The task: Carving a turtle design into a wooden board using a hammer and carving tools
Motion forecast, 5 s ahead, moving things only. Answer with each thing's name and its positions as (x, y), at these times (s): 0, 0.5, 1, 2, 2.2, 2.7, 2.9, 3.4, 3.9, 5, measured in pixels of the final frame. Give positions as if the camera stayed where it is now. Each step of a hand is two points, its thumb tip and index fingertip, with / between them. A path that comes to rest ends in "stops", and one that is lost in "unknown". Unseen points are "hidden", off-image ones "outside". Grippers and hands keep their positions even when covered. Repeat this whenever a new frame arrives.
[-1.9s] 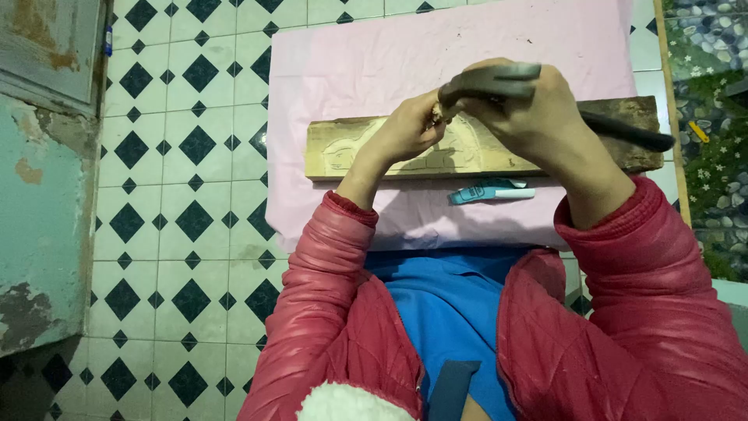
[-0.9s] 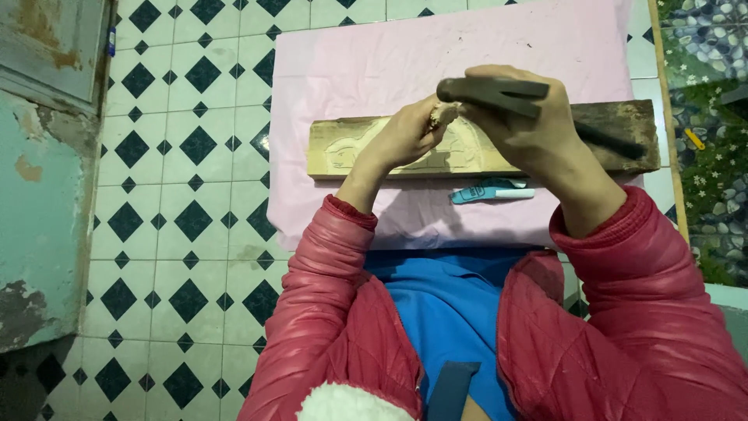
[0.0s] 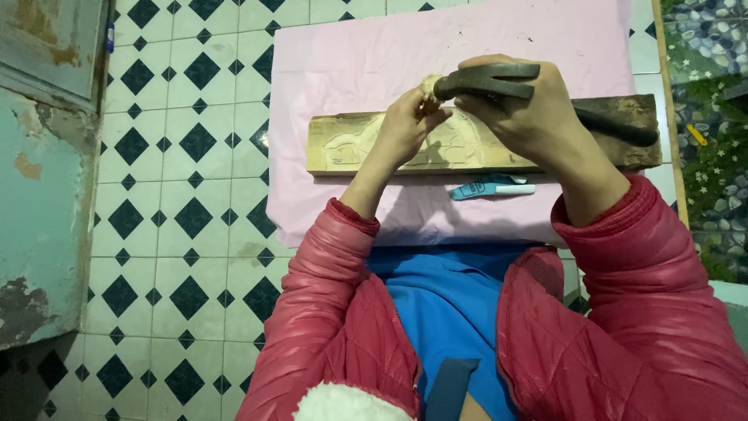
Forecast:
claw hammer with black handle: (518, 89) (509, 85) (522, 88) (530, 96) (530, 89) (536, 90) (537, 92) (536, 92) (535, 98) (550, 102)
wooden-handled carving chisel: (429, 96) (430, 100) (444, 108) (444, 98) (444, 99) (448, 104) stops
left hand: (450, 111)/(434, 114) (454, 114)/(437, 109) (464, 123)/(459, 102) (467, 117)/(446, 111) (470, 118)/(449, 112) (470, 120)/(451, 114) (469, 124)/(454, 116) (463, 125)/(451, 116) (459, 124)/(449, 110) (466, 122)/(457, 110)
right hand: (455, 101)/(459, 71) (450, 97)/(449, 73) (462, 100)/(461, 76) (463, 93)/(471, 64) (468, 94)/(474, 64) (464, 93)/(474, 67) (471, 94)/(477, 68) (461, 99)/(468, 70) (459, 104)/(466, 78) (476, 107)/(485, 75)

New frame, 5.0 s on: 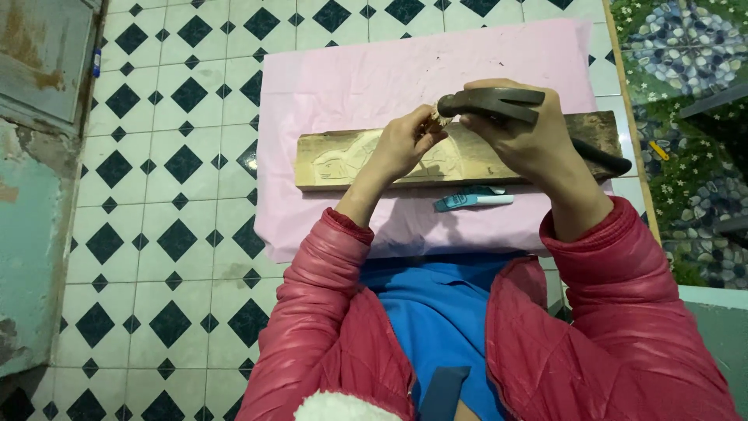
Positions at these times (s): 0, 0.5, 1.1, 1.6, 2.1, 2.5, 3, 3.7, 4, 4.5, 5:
claw hammer with black handle: (519, 112) (516, 110) (521, 119) (518, 123) (534, 125) (526, 115) (520, 158) (499, 168) (486, 156) (451, 130) (459, 114)
wooden-handled carving chisel: (432, 122) (435, 125) (437, 125) (440, 127) (441, 118) (441, 120) (379, 149) (379, 143) (391, 144) (393, 144) (393, 119)
left hand: (447, 134)/(438, 124) (446, 138)/(439, 128) (452, 146)/(433, 135) (455, 147)/(437, 135) (458, 139)/(434, 131) (458, 138)/(434, 130) (393, 163)/(399, 153) (382, 161)/(387, 138) (399, 150)/(391, 147) (404, 150)/(400, 143) (397, 136)/(395, 129)
right hand: (454, 118)/(461, 90) (439, 114)/(446, 85) (462, 122)/(466, 100) (456, 126)/(463, 95) (476, 132)/(484, 109) (472, 123)/(478, 86) (474, 167)/(480, 148) (468, 173)/(474, 148) (453, 167)/(455, 137) (415, 149)/(407, 113) (419, 130)/(419, 99)

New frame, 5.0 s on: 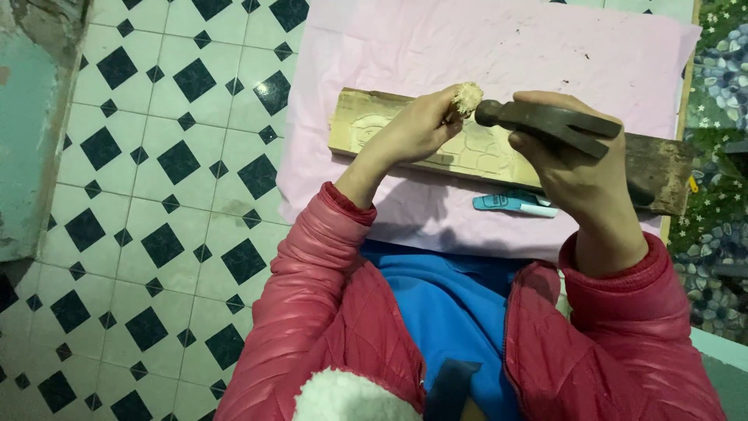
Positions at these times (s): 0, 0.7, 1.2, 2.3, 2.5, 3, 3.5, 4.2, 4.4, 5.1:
claw hammer with black handle: (566, 130) (569, 139) (570, 143) (513, 133) (527, 134) (573, 133) (596, 109) (567, 77) (620, 55) (582, 41)
wooden-handled carving chisel: (463, 103) (460, 118) (458, 130) (431, 130) (436, 131) (465, 88) (463, 78) (487, 103) (495, 98) (456, 81)
left hand: (462, 123)/(462, 115) (456, 140)/(459, 131) (471, 153)/(452, 141) (454, 143)/(441, 141) (459, 143)/(441, 140) (474, 102)/(473, 88) (481, 91)/(467, 67) (499, 124)/(500, 82) (497, 118)/(500, 104) (470, 95)/(468, 79)
right hand: (508, 135)/(519, 98) (530, 150)/(536, 118) (522, 153)/(530, 117) (455, 143)/(467, 101) (465, 141)/(481, 99) (514, 136)/(519, 106) (530, 110)/(535, 81) (501, 72)/(497, 75) (548, 47)/(556, 40) (497, 38)/(486, 36)

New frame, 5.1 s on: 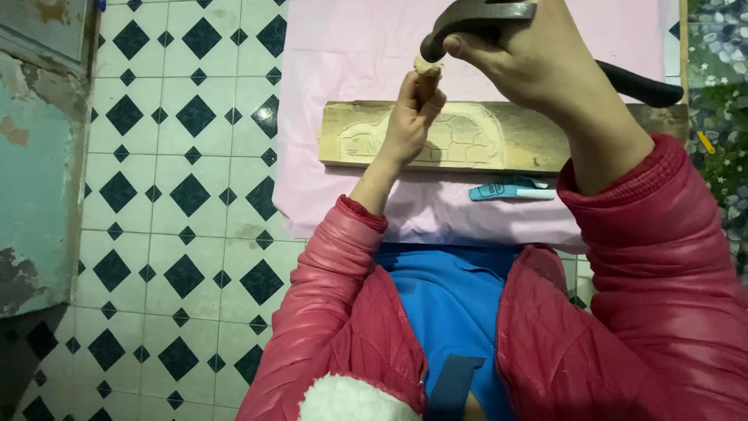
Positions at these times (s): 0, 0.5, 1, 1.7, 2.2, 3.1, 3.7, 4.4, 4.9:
claw hammer with black handle: (520, 28) (512, 33) (544, 37) (548, 47) (552, 48) (555, 71) (562, 69) (570, 93) (572, 115)
wooden-handled carving chisel: (425, 82) (437, 88) (455, 91) (458, 95) (462, 102) (461, 110) (464, 107) (467, 123) (468, 137)
left hand: (441, 93)/(437, 78) (450, 101)/(443, 81) (465, 106)/(462, 86) (464, 111)/(463, 93) (457, 113)/(466, 108) (456, 115)/(473, 109) (453, 111)/(480, 116) (458, 128)/(478, 142) (454, 129)/(443, 147)
right hand: (441, 38)/(432, 38) (445, 45)/(448, 41) (470, 46)/(466, 43) (475, 59)/(475, 56) (480, 60)/(487, 49) (484, 81)/(488, 81) (489, 79)/(493, 72) (506, 99)/(513, 106) (508, 125)/(516, 103)

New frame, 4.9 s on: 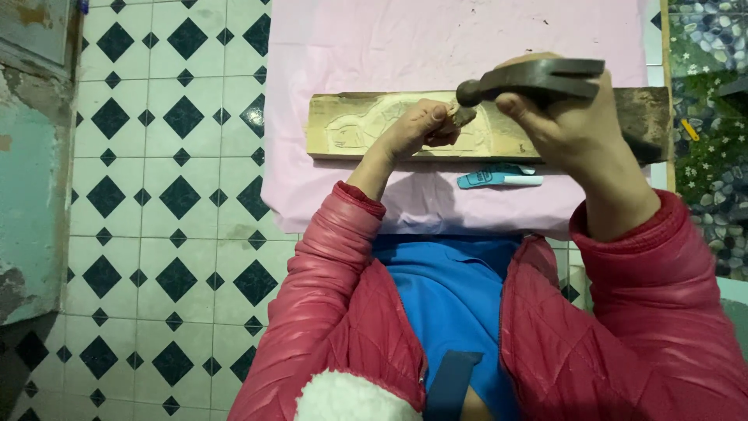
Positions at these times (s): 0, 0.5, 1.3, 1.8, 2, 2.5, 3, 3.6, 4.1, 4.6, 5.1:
claw hammer with black handle: (559, 85) (569, 164) (503, 154) (488, 111) (449, 79) (412, 78) (445, 82) (445, 112) (481, 104) (449, 98) (450, 142)
wooden-handled carving chisel: (457, 118) (334, 140) (345, 140) (351, 127) (359, 120) (381, 120) (375, 118) (365, 149) (361, 147) (371, 150) (379, 142)
left hand: (443, 109)/(433, 129) (341, 148)/(339, 135) (348, 135)/(358, 128) (360, 127)/(366, 126) (376, 124)/(363, 106) (393, 121)/(377, 96) (391, 130)/(358, 96) (382, 148)/(377, 134) (381, 145)/(380, 135) (391, 153)/(384, 135) (402, 148)/(390, 133)
right hand: (496, 98)/(504, 78) (549, 171)/(554, 184) (472, 172)/(473, 141) (456, 133)/(452, 95) (418, 108)/(406, 69) (360, 107)/(349, 68) (390, 113)/(380, 73) (402, 142)/(389, 111) (433, 133)/(426, 96) (404, 136)/(390, 89) (412, 186)/(387, 138)

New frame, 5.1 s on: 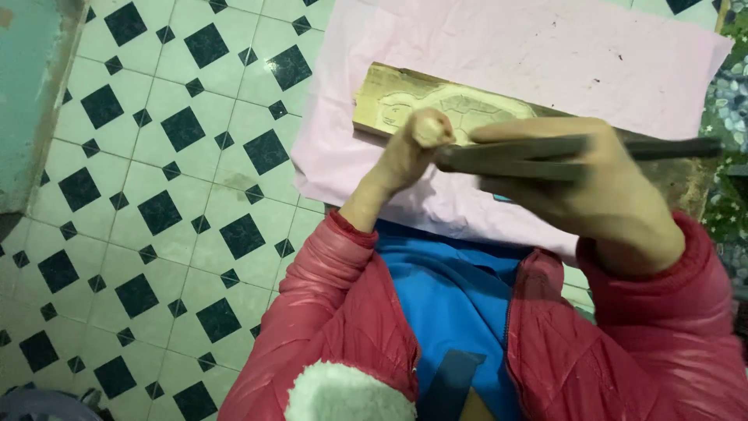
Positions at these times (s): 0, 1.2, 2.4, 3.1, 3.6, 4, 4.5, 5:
claw hammer with black handle: (543, 157) (568, 139) (576, 115) (532, 115) (524, 114) (534, 114) (520, 111) (524, 113)
wooden-handled carving chisel: (430, 132) (425, 121) (451, 107) (435, 96) (428, 103) (427, 104) (426, 109) (432, 112)
left hand: (452, 145)/(445, 126) (444, 129)/(440, 112) (467, 119)/(456, 91) (447, 106)/(437, 86) (449, 112)/(437, 92) (448, 112)/(434, 93) (447, 112)/(436, 90) (450, 123)/(447, 91)
right hand: (482, 190)/(477, 135) (496, 151)/(494, 122) (501, 131)/(514, 80) (467, 123)/(472, 92) (451, 119)/(464, 84) (464, 122)/(474, 82) (452, 124)/(466, 79) (460, 122)/(463, 91)

